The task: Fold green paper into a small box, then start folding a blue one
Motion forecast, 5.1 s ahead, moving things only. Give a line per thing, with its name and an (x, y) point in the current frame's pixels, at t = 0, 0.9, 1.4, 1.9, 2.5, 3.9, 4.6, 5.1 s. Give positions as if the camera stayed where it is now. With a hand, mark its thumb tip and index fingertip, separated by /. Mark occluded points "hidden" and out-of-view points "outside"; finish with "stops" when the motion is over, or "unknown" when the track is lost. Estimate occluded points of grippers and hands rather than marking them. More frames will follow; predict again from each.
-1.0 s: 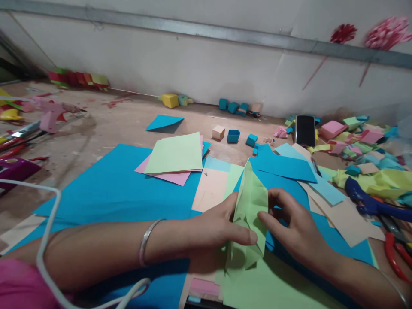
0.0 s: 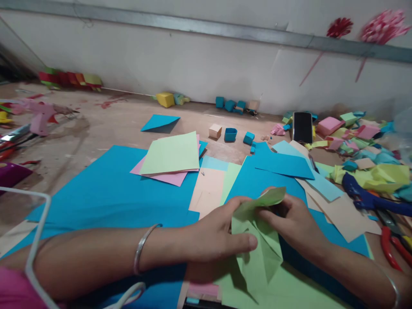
green paper folded into a box: (257, 236) (243, 233) (253, 227) (251, 229) (263, 240) (268, 255) (266, 254) (260, 255)
left hand: (261, 240)/(256, 211) (238, 205)/(233, 208) (238, 214)/(246, 213) (243, 204)/(250, 208) (252, 222)/(249, 210) (256, 214)/(250, 214) (259, 226)/(251, 218) (251, 223)/(251, 216)
right hand: (257, 208)/(258, 208) (255, 208)/(252, 206) (258, 199)/(256, 202) (254, 211)/(252, 208) (262, 210)/(253, 209) (267, 213)/(272, 217) (261, 217)/(264, 222) (262, 219)/(265, 221)

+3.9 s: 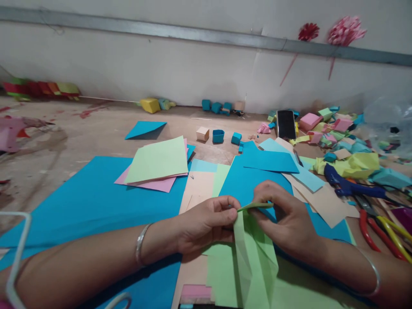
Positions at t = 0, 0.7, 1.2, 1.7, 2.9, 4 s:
green paper folded into a box: (256, 251) (254, 250) (250, 252) (251, 253) (244, 259) (237, 264)
left hand: (242, 213)/(238, 213) (247, 224)/(240, 217) (240, 222)/(239, 215) (229, 217)/(239, 217) (234, 218)/(240, 218) (241, 197)/(246, 229)
right hand: (254, 210)/(258, 214) (248, 215)/(252, 220) (251, 217)/(253, 218) (265, 221)/(251, 220) (255, 215)/(257, 226) (246, 215)/(242, 221)

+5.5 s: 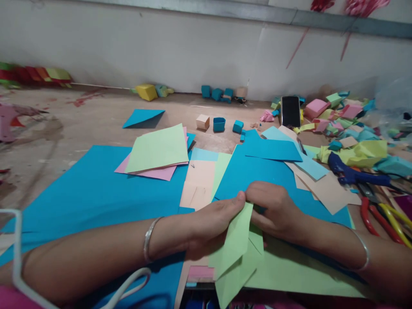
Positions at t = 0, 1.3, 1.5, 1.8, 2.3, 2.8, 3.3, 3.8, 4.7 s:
green paper folded into a box: (238, 251) (247, 170) (248, 166) (244, 171) (241, 178) (245, 183) (253, 186) (245, 193) (256, 208)
left hand: (252, 194)/(263, 228) (239, 186)/(244, 190) (249, 201)/(237, 171) (245, 193)/(241, 167) (237, 197)/(243, 178) (241, 204)/(247, 181) (247, 206)/(243, 190) (244, 199)/(235, 193) (248, 198)/(248, 194)
right hand: (246, 205)/(255, 215) (250, 183)/(247, 178) (247, 185)/(244, 177) (245, 190)/(248, 194) (253, 189)/(251, 187) (253, 183)/(254, 181) (256, 185)/(251, 182) (246, 194)/(243, 189) (254, 199)/(244, 195)

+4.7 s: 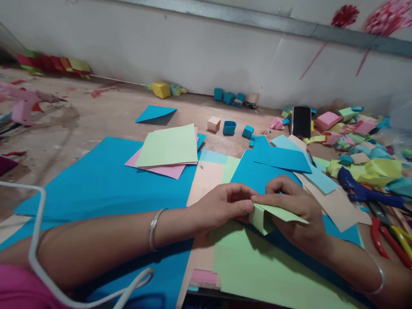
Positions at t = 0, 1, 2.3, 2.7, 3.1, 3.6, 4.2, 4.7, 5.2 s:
green paper folded into a box: (267, 215) (244, 195) (248, 212) (248, 214) (249, 218) (251, 219) (256, 224) (252, 217) (257, 220)
left hand: (260, 204)/(259, 200) (235, 186)/(241, 191) (235, 204)/(243, 205) (234, 206)/(243, 209) (241, 207)/(246, 207) (256, 211)/(261, 202) (265, 202)/(271, 230) (253, 197)/(266, 227) (264, 206)/(271, 230)
right hand: (265, 206)/(256, 201) (260, 195)/(253, 189) (269, 211)/(254, 213) (256, 207)/(252, 208) (256, 207)/(254, 208) (258, 213)/(259, 217) (264, 209)/(265, 222) (259, 206)/(256, 214) (263, 211)/(251, 210)

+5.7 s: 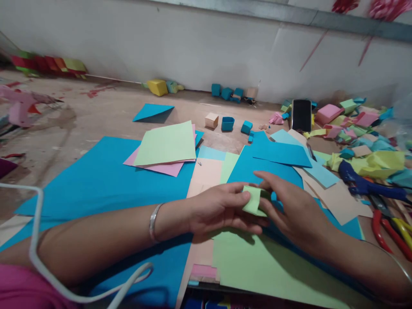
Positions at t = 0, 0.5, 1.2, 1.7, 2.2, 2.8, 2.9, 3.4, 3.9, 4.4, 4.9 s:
green paper folded into a box: (253, 201) (246, 187) (222, 136) (219, 138) stops
small open blue paper box: (227, 124) (227, 124) (227, 124) (224, 124) (223, 129) stops
left hand: (255, 192)/(266, 195) (240, 181)/(252, 171) (243, 196)/(253, 194) (246, 201)/(255, 197) (246, 205)/(254, 199) stops
right hand: (263, 197)/(254, 177) (254, 195)/(249, 197) (228, 140)/(227, 142) (230, 121)/(228, 121) (229, 129)/(227, 132) (229, 127)/(227, 130) (229, 128)/(227, 130) (225, 130)/(222, 133) (226, 132)/(223, 133) (226, 131)/(225, 132) (227, 130)/(226, 131)

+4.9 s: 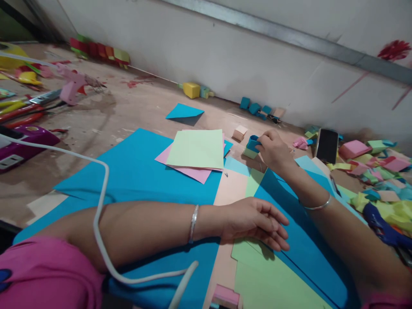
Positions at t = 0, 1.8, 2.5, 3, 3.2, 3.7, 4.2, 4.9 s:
small open blue paper box: (254, 143) (257, 134) stops
stack of green and pink paper squares: (196, 151) (196, 152) (245, 110) (292, 179) (301, 199) (290, 165) (212, 136) (208, 145)
blue paper square: (229, 147) (226, 150) (276, 72) (302, 168) (295, 182) (334, 164) (318, 169) (296, 198)
left hand: (283, 232)/(289, 227) (281, 239)/(290, 232) (288, 229)/(285, 222) (273, 188)/(272, 173) (272, 192)/(278, 187) (259, 165)/(260, 166) (201, 137)/(196, 123) (283, 187)/(273, 179)
right hand: (258, 146)/(256, 146) (221, 140)/(228, 138) (279, 124)/(285, 119) (320, 199)/(322, 178) (308, 204)/(305, 182) (331, 182)/(335, 175) (331, 178)/(334, 174) (313, 202)/(306, 193)

